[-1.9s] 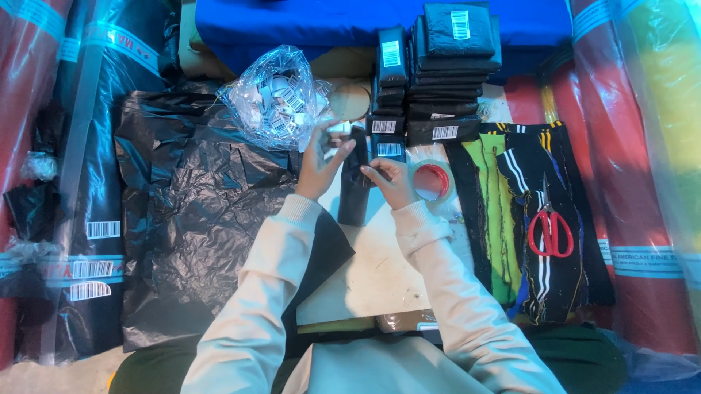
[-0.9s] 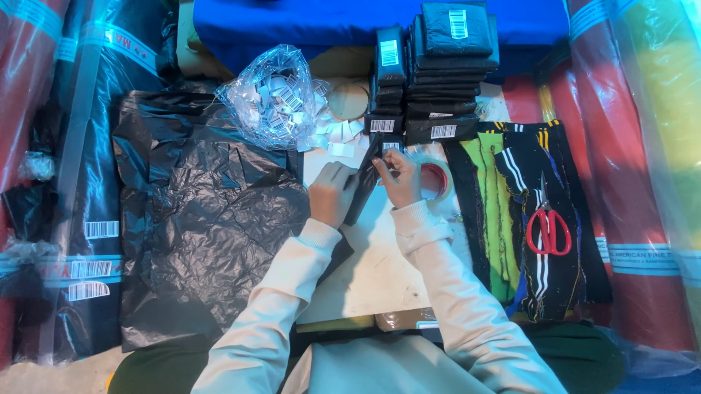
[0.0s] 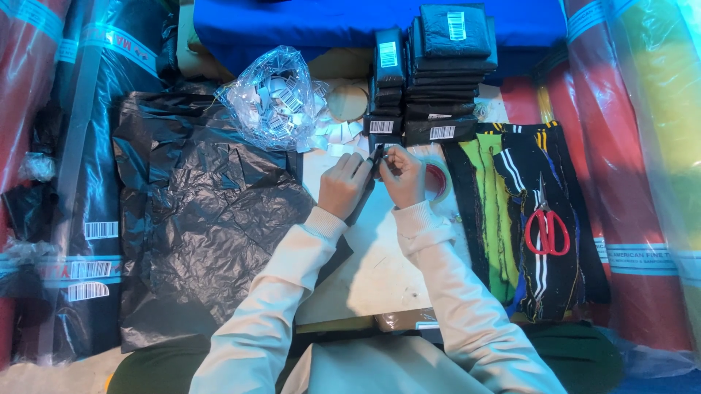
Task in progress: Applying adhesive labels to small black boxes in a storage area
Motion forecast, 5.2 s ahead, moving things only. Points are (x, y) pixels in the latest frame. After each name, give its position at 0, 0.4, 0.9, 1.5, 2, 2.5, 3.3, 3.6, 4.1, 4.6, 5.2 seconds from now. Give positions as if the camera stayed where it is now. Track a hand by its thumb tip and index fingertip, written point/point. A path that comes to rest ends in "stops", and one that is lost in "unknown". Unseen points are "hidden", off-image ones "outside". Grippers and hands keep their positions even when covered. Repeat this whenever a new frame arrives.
small box wrapped in black plastic: (365, 187) (366, 189) (363, 183) (369, 182) (371, 176) (372, 175) (363, 197) (346, 192) (351, 200) (351, 180) (351, 178)
left hand: (371, 166)/(368, 168) (375, 166)/(373, 164) (373, 166)/(369, 142) (378, 164)/(370, 162) (373, 162)/(365, 136) (373, 170)/(369, 157) (364, 177)/(357, 176) (350, 180)/(351, 177) (353, 209)/(361, 196) (362, 225)/(361, 221) (359, 222)/(355, 222)
right hand: (380, 159)/(379, 163) (382, 154)/(386, 154) (378, 156)/(380, 149) (378, 147)/(381, 147) (382, 151)/(381, 148) (376, 149)/(383, 145) (384, 143)/(388, 143) (383, 179)/(390, 173) (394, 227)/(392, 224) (371, 237)/(373, 233) (376, 230)/(368, 224)

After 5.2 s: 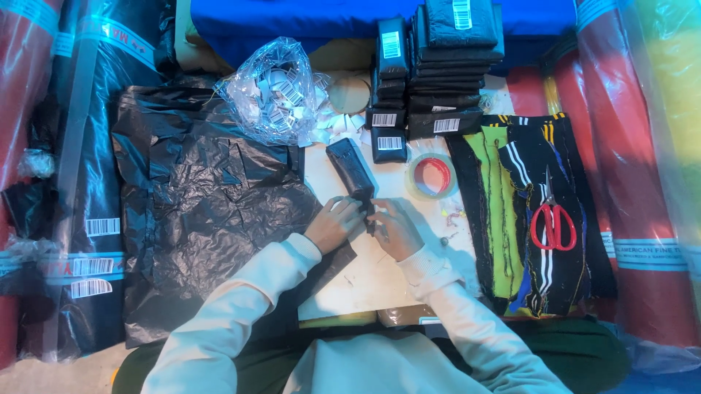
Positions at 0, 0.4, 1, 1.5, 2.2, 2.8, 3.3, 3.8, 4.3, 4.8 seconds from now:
left hand: (359, 217)/(355, 216) (349, 206)/(354, 199) (354, 203)/(358, 198) (346, 209)/(352, 203) (349, 211)/(355, 208) (348, 212)/(353, 210) (353, 210)/(356, 207) (350, 207)/(346, 208) stops
right hand: (377, 225)/(369, 218) (369, 209)/(363, 202) (358, 213)/(362, 212) (371, 202)/(367, 200) (367, 192)/(369, 189) (362, 195)/(368, 190) (359, 207)/(363, 206) (359, 210)/(361, 209) (357, 213)/(365, 213) (357, 201)/(358, 205)

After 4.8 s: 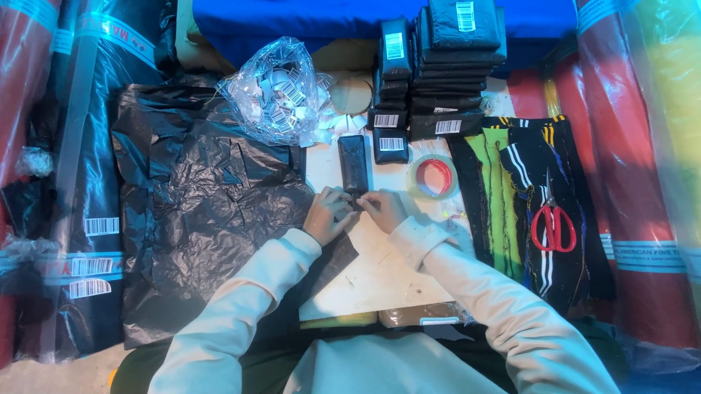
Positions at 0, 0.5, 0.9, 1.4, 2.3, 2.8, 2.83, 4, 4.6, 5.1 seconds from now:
left hand: (355, 213)/(349, 213) (352, 212)/(353, 206) (350, 213)/(353, 213) (354, 211)/(356, 210) (353, 216)/(349, 206) (353, 223)/(349, 214) (352, 223)/(350, 213) (346, 208)/(352, 203) (347, 196)/(350, 191) (345, 192)/(341, 192)
right hand: (361, 202)/(362, 206) (365, 203)/(372, 194) (363, 206)/(361, 204) (364, 206)/(365, 205) (363, 209)/(366, 211) (363, 207)/(371, 213) (362, 207)/(371, 213) (364, 211)/(367, 209) (359, 190)/(362, 190) (359, 182)/(360, 182)

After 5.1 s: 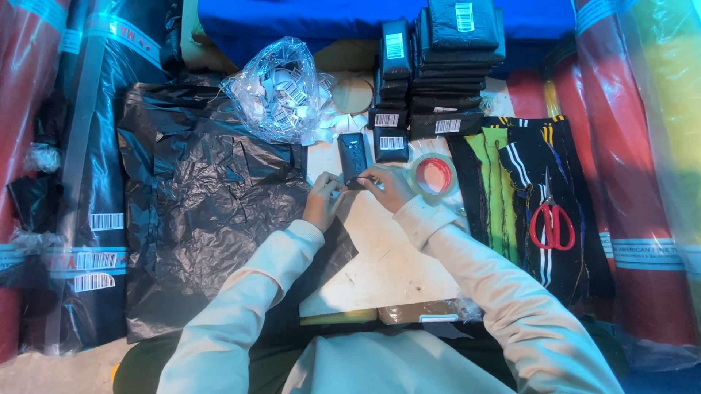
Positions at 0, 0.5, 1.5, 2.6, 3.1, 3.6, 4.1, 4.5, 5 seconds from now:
left hand: (347, 191)/(343, 191) (348, 191)/(344, 189) (349, 178)/(345, 176) (348, 173)/(347, 172) (350, 166)/(345, 169) (347, 173)/(344, 175) (347, 173)/(346, 174) (358, 202)/(352, 195) (357, 204)/(356, 196)
right hand: (361, 181)/(362, 180) (359, 172)/(365, 178) (359, 175)/(361, 172) (360, 177)/(365, 179) (359, 174)/(362, 175) (359, 168)/(362, 177) (359, 166)/(363, 176) (356, 166)/(363, 174) (360, 167)/(362, 166)

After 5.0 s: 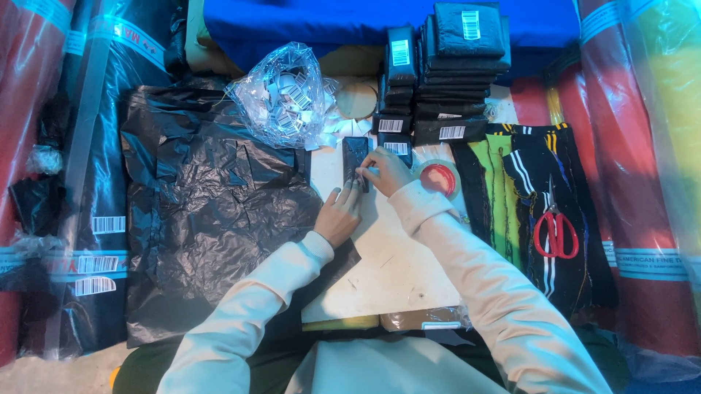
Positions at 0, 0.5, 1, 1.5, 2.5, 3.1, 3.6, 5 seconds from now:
left hand: (359, 207)/(358, 199) (360, 211)/(360, 199) (369, 210)/(364, 189) (366, 206)/(363, 194) (363, 206)/(365, 187) (364, 209)/(364, 190) (363, 208)/(364, 191) (352, 216)/(355, 196)
right hand: (362, 170)/(364, 169) (362, 168)/(355, 155) (372, 169)/(356, 156) (462, 191)/(461, 189) (425, 173)/(425, 171) (357, 166)/(360, 167) (361, 169)/(362, 170) (366, 179)/(350, 161)

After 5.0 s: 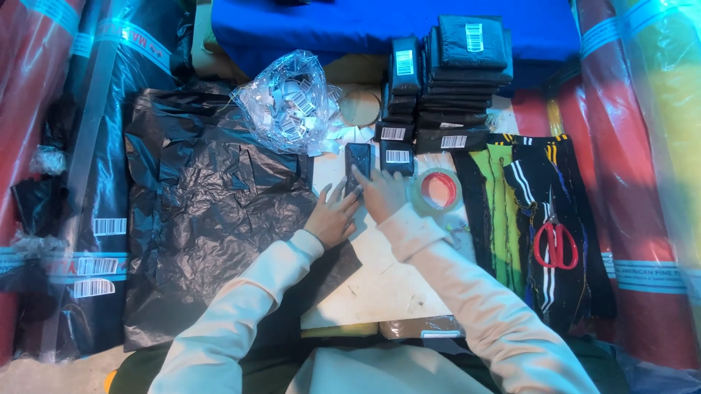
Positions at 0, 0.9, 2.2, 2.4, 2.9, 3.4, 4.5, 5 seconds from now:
small box wrapped in black plastic: (358, 169) (358, 169) (360, 181) (360, 197) (378, 212) (378, 224) (405, 225) (406, 231)
left hand: (354, 221)/(357, 201) (351, 220)/(359, 198) (353, 205)/(355, 183) (360, 206)/(357, 189) (393, 215)/(386, 195) (394, 213)/(393, 204) (404, 223)/(387, 204) (382, 210)/(386, 198)
right hand: (368, 185)/(353, 167) (375, 200)/(355, 179) (362, 207)/(366, 182) (369, 208)/(372, 187) (385, 216)/(400, 201) (390, 223)/(415, 193) (409, 226)/(443, 191) (406, 228)/(423, 187)

